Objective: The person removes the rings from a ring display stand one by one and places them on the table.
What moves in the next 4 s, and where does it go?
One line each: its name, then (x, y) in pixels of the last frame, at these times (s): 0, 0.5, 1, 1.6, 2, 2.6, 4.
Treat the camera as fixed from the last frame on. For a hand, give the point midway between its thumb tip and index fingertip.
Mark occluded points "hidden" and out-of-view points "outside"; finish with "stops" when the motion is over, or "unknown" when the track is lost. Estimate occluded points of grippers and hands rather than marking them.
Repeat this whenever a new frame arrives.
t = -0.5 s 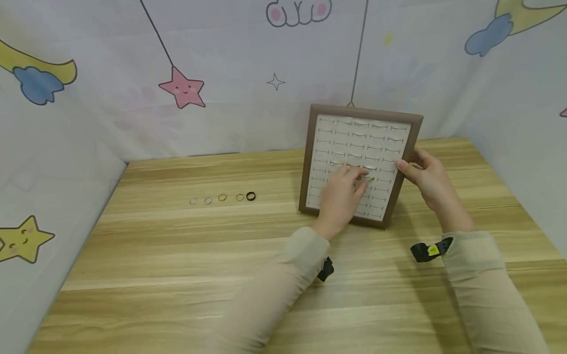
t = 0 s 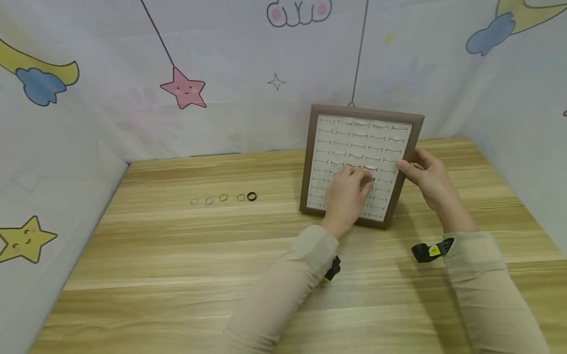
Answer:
gold ring: (371, 180) (371, 181) (338, 175) (299, 168) (243, 176) (191, 202) hidden
left hand: (366, 181) (365, 184) (359, 182) (299, 167) (248, 172) (197, 197) unknown

